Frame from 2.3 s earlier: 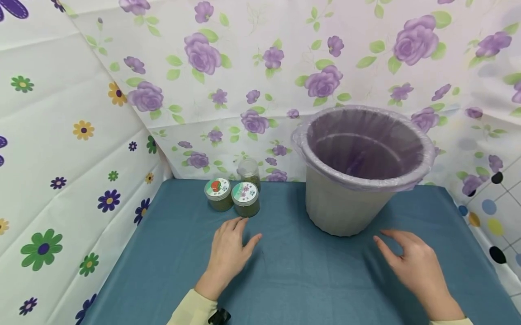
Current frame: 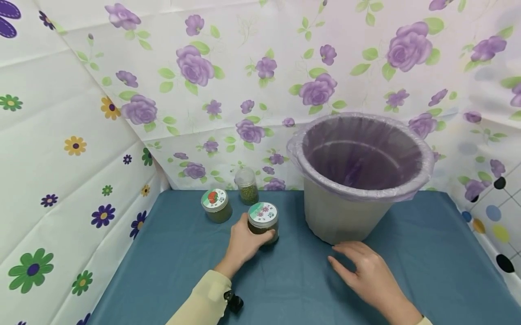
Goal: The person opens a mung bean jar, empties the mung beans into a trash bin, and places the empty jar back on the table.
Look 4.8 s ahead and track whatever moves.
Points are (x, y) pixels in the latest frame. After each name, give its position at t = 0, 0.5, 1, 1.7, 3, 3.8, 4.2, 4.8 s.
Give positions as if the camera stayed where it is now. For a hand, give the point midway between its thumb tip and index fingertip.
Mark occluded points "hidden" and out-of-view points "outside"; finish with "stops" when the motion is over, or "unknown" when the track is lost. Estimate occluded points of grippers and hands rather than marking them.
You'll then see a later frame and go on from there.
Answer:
clear jar of mung beans: (263, 225) (280, 236) (290, 242) (297, 247) (293, 246) stops
jar lid with teal and purple flower label: (262, 213) (285, 227) (297, 235) (306, 242) (305, 240) (306, 242) (305, 246) (302, 241)
left hand: (263, 220) (280, 231) (288, 239) (295, 245) (295, 242) (296, 246) (296, 247) (292, 240)
right hand: (325, 253) (315, 240) (299, 235) (296, 239) (294, 239) (295, 241) (294, 245) (292, 239)

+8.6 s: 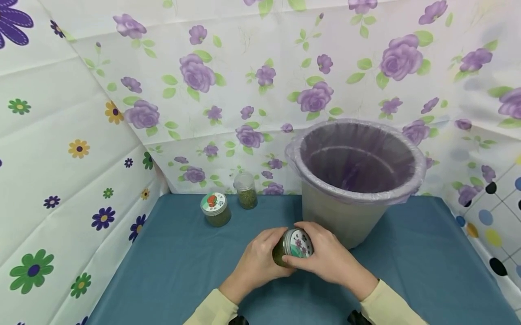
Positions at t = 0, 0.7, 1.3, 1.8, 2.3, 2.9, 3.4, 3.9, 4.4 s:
clear jar of mung beans: (287, 248) (284, 250) (283, 252) (284, 250) (283, 249) (283, 251) (281, 255) (280, 257) (279, 252)
jar lid with teal and purple flower label: (300, 244) (297, 247) (297, 249) (298, 246) (297, 245) (298, 250) (296, 255) (295, 258) (294, 249)
right hand: (285, 239) (283, 240) (282, 245) (284, 243) (283, 241) (284, 246) (283, 252) (282, 255) (282, 244)

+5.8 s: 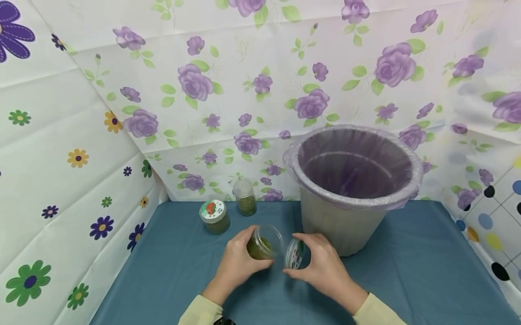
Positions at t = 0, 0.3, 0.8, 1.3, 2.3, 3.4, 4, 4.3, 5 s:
clear jar of mung beans: (263, 245) (258, 239) (257, 239) (256, 239) (256, 240) (254, 233) (255, 231) (254, 228) (252, 224)
left hand: (264, 239) (260, 236) (259, 236) (259, 236) (258, 236) (256, 229) (256, 226) (255, 224) (253, 220)
right hand: (283, 250) (284, 251) (284, 252) (289, 253) (290, 259) (309, 249) (324, 236) (338, 215) (403, 137)

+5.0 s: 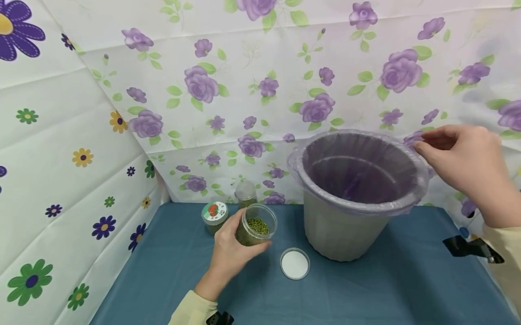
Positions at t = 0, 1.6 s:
right hand: (409, 143) (404, 163)

